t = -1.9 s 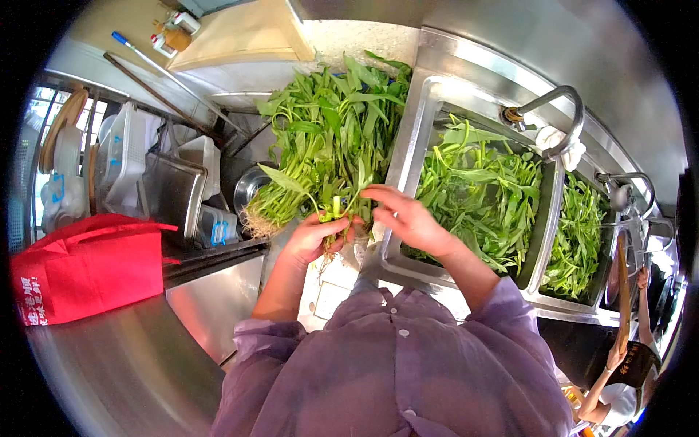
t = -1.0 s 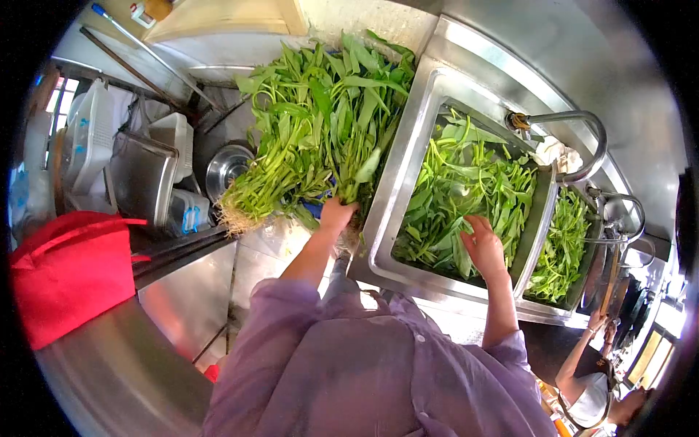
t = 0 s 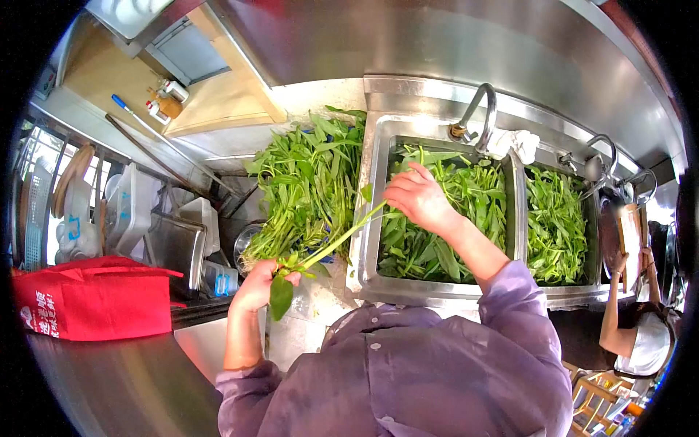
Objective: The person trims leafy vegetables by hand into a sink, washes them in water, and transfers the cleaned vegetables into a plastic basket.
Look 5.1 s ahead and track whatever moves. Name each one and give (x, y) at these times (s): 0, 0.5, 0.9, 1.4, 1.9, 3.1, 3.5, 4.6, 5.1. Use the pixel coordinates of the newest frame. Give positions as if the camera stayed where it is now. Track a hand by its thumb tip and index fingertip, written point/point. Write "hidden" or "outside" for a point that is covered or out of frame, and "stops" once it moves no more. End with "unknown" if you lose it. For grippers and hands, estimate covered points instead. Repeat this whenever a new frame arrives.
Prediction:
bunch of water spinach stalks: (293, 265) (351, 238) (351, 241) (357, 241) (306, 251) (306, 219) (301, 233) (316, 222) (311, 239)
left hand: (299, 276)/(298, 275) (354, 250)/(349, 250) (356, 248)/(353, 249) (364, 242)/(363, 245) (316, 250)/(321, 249) (313, 217)/(315, 219) (302, 237)/(309, 233) (306, 234)/(321, 232) (295, 249)/(308, 254)
right hand: (395, 204)/(388, 195) (446, 189)/(441, 187) (415, 228)/(412, 220) (428, 205)/(429, 196) (441, 202)/(444, 192) (419, 235)/(423, 227) (400, 218)/(400, 209) (348, 238)/(357, 233) (388, 177)/(384, 174)

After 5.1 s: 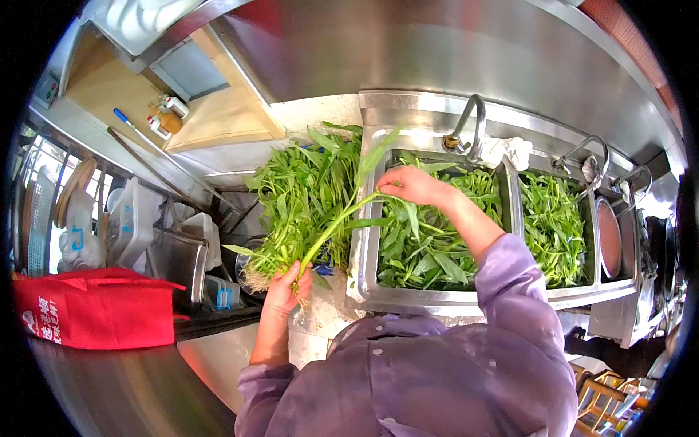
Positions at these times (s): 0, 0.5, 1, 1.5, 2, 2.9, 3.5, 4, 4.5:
bunch of water spinach stalks: (311, 251) (345, 248) (363, 248) (380, 239) (384, 240) (387, 257) (398, 233) (395, 240) (319, 254)
left hand: (296, 261)/(308, 266) (343, 251)/(348, 256) (361, 249)/(366, 256) (367, 238)/(374, 249) (382, 239)/(383, 249) (378, 255)/(384, 264) (398, 233)/(401, 243) (402, 236)/(403, 246) (326, 247)/(334, 250)
right hand: (383, 190)/(380, 187) (433, 197)/(429, 188) (433, 219)/(428, 216) (431, 229)/(439, 218) (498, 193)/(494, 188) (573, 156)/(573, 164) (448, 223)/(446, 216) (422, 237)/(423, 233) (476, 200)/(482, 190)

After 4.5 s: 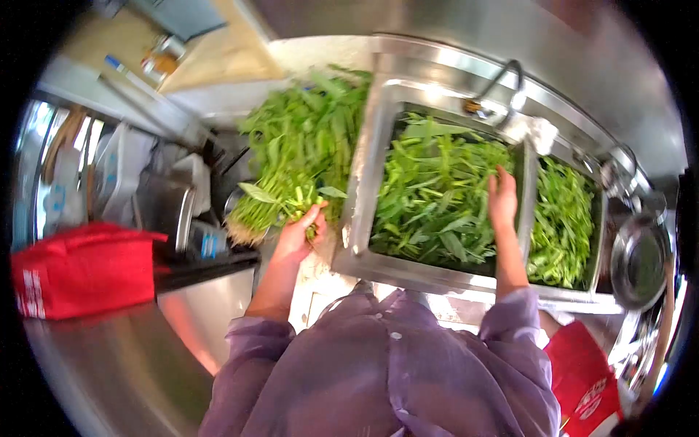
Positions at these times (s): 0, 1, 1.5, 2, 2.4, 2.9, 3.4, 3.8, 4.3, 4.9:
bunch of water spinach stalks: (306, 213) (322, 206) (315, 200) (229, 220) (287, 238) (356, 226) (387, 215) (407, 207) (408, 202) (401, 211)
left hand: (314, 206)/(323, 209) (328, 219)/(322, 216) (317, 197)/(318, 204) (229, 232)/(227, 237) (281, 243)/(278, 240) (357, 229)/(361, 240) (397, 231)/(389, 233) (422, 221)/(414, 219) (423, 213)/(414, 213) (421, 211)/(423, 221)
right hand: (492, 176)/(500, 167) (421, 204)/(421, 199) (431, 219)/(430, 214) (409, 174)/(408, 167) (418, 165)/(417, 153) (465, 188)/(465, 182) (466, 199)/(461, 191) (467, 185)/(462, 186) (455, 201)/(451, 198) (452, 188)/(442, 196)

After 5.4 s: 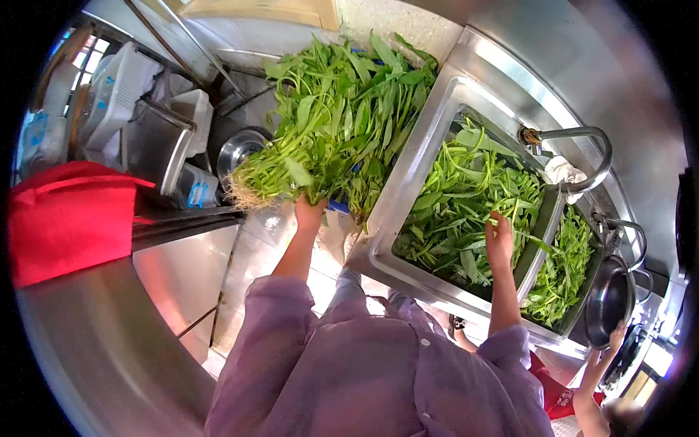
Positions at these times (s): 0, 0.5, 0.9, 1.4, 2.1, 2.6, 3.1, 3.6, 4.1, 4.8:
bunch of water spinach stalks: (311, 191) (322, 169) (293, 183) (338, 204) (399, 206) (426, 230) (443, 225) (454, 242) (452, 225) (461, 235)
left hand: (324, 198)/(318, 195) (333, 177)/(321, 175) (299, 181)/(296, 180) (326, 217)/(316, 207) (411, 222)/(391, 214) (419, 224)/(409, 223) (454, 227)/(450, 238) (448, 230)/(448, 242) (470, 233)/(465, 232) (474, 242)/(467, 238)
right hand: (490, 223)/(493, 214) (479, 229)/(480, 224) (489, 236)/(488, 232) (545, 199)/(552, 190) (512, 211)/(508, 212) (522, 231)/(520, 229) (516, 210)/(504, 212) (523, 235)/(528, 222) (501, 221)/(497, 220) (487, 250)/(482, 247)

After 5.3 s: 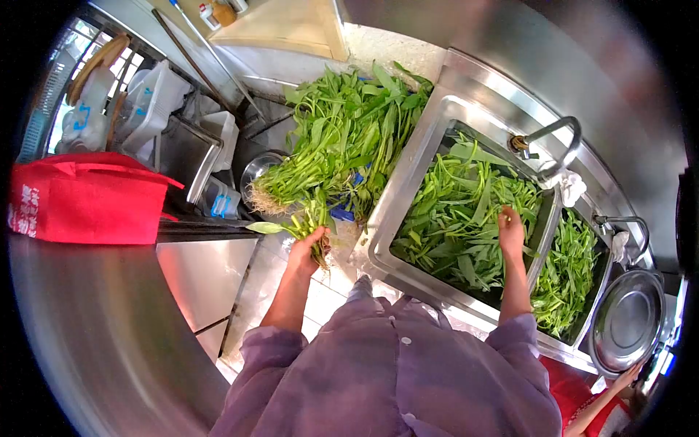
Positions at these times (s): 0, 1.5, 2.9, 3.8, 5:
bunch of water spinach stalks: (313, 224) (334, 192) (384, 241) (417, 224) (427, 237)
left hand: (320, 227)/(325, 230) (339, 190)/(336, 196) (372, 239)/(370, 238) (431, 237)/(425, 237) (435, 237)/(431, 242)
right hand: (500, 214)/(505, 206) (472, 245)/(471, 241) (491, 252)/(491, 244) (489, 242)/(489, 237) (470, 247)/(483, 231)

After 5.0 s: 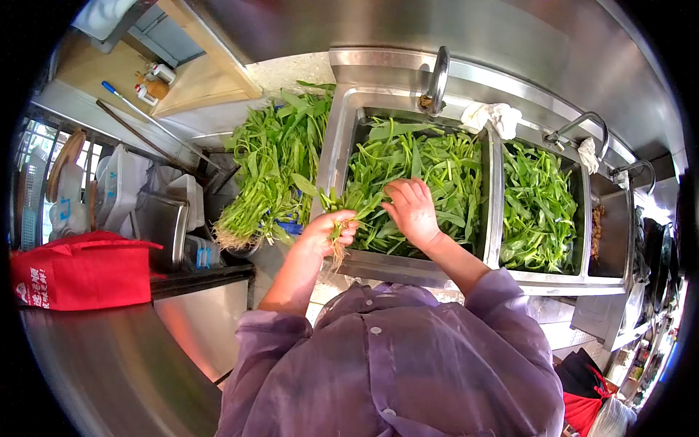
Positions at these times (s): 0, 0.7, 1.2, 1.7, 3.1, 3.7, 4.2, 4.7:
bunch of water spinach stalks: (341, 214) (334, 216) (286, 214) (315, 215) (231, 219) (278, 225) (321, 214) (332, 215)
left hand: (352, 212)/(349, 219) (344, 215)/(347, 219) (295, 210)/(301, 213) (317, 225)/(322, 228) (241, 230)/(242, 231) (283, 239)/(277, 231) (329, 226)/(326, 227) (339, 221)/(340, 227)
right hand: (386, 209)/(389, 189) (359, 218)/(357, 210) (324, 206)/(317, 203) (332, 223)/(332, 216) (358, 180)/(354, 173) (385, 161)/(373, 146) (410, 177)/(409, 176) (407, 198)/(402, 186)

